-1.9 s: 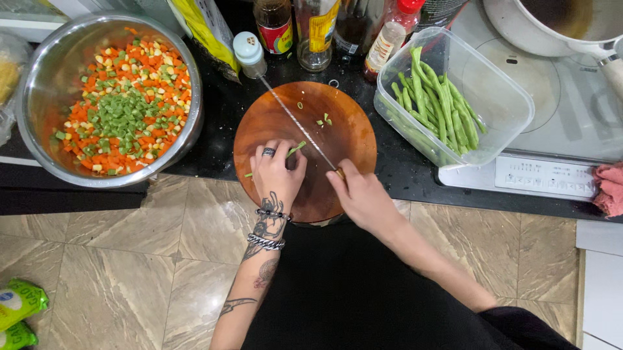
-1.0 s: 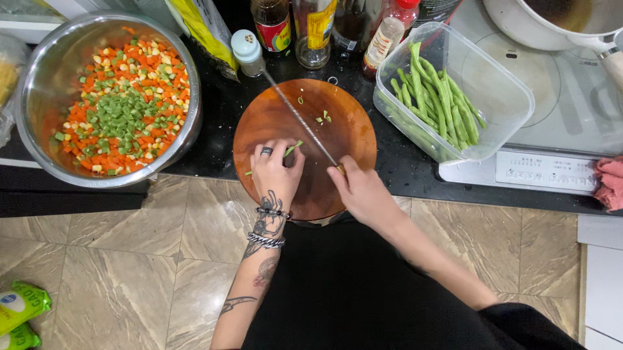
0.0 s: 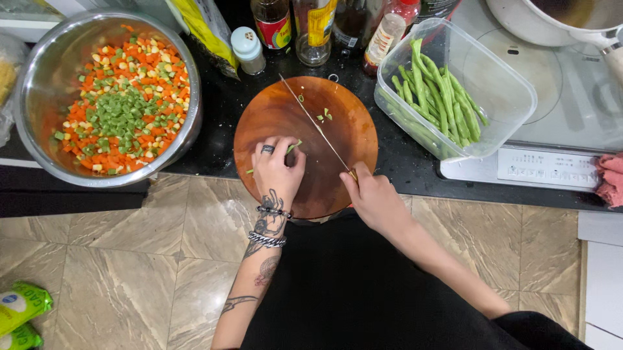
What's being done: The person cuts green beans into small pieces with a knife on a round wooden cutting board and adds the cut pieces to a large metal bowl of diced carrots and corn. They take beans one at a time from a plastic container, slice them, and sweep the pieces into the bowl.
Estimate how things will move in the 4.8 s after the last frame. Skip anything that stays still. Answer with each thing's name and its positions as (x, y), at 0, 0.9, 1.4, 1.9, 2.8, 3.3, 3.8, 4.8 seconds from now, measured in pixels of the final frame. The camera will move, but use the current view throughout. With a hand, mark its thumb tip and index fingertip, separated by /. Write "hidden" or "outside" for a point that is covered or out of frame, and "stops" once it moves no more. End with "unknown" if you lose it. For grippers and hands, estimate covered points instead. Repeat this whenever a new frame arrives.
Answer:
kitchen knife: (319, 128) (284, 129) (311, 124) (283, 133) (283, 128) (306, 125) (284, 125) (286, 127)
right hand: (343, 175)/(355, 173) (316, 174)/(332, 170) (340, 174)/(351, 171) (317, 177)/(331, 172) (315, 175)/(327, 171) (333, 174)/(344, 170) (315, 173)/(327, 168) (316, 174)/(329, 169)

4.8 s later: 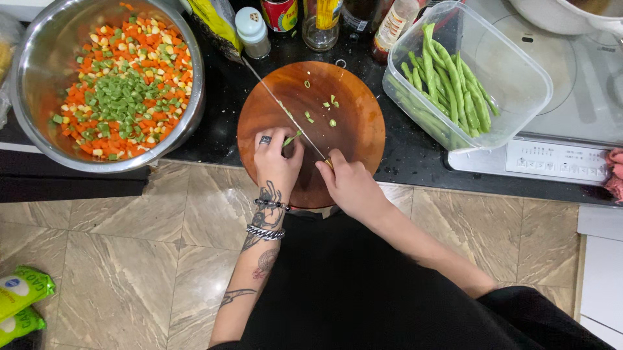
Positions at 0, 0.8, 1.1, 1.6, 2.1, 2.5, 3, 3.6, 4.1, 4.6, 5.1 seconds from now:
kitchen knife: (289, 115) (292, 112) (294, 118) (302, 113) (295, 121) (322, 114) (292, 116) (298, 113) (299, 126) (294, 112) (317, 111)
right hand: (320, 164)/(332, 159) (317, 161)/(329, 159) (321, 167)/(334, 168) (328, 162)/(337, 161) (324, 169)/(336, 169) (344, 165)/(355, 166) (320, 165)/(331, 165) (325, 163)/(334, 163) (327, 172)/(338, 173) (320, 161)/(329, 159) (338, 160)/(348, 163)

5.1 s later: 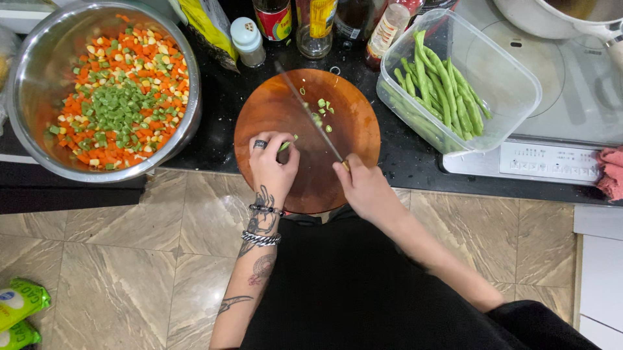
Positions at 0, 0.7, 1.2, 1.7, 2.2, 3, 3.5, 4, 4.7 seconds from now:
kitchen knife: (313, 118) (295, 126) (294, 116) (284, 120) (301, 118) (296, 134) (297, 120) (293, 135) (289, 120)
right hand: (335, 165)/(345, 168) (323, 173)/(332, 175) (320, 166)/(329, 167) (313, 168)/(325, 164) (327, 167)/(336, 167) (325, 182)/(335, 182) (322, 169)/(332, 170) (321, 182)/(333, 181) (317, 169)/(327, 167)

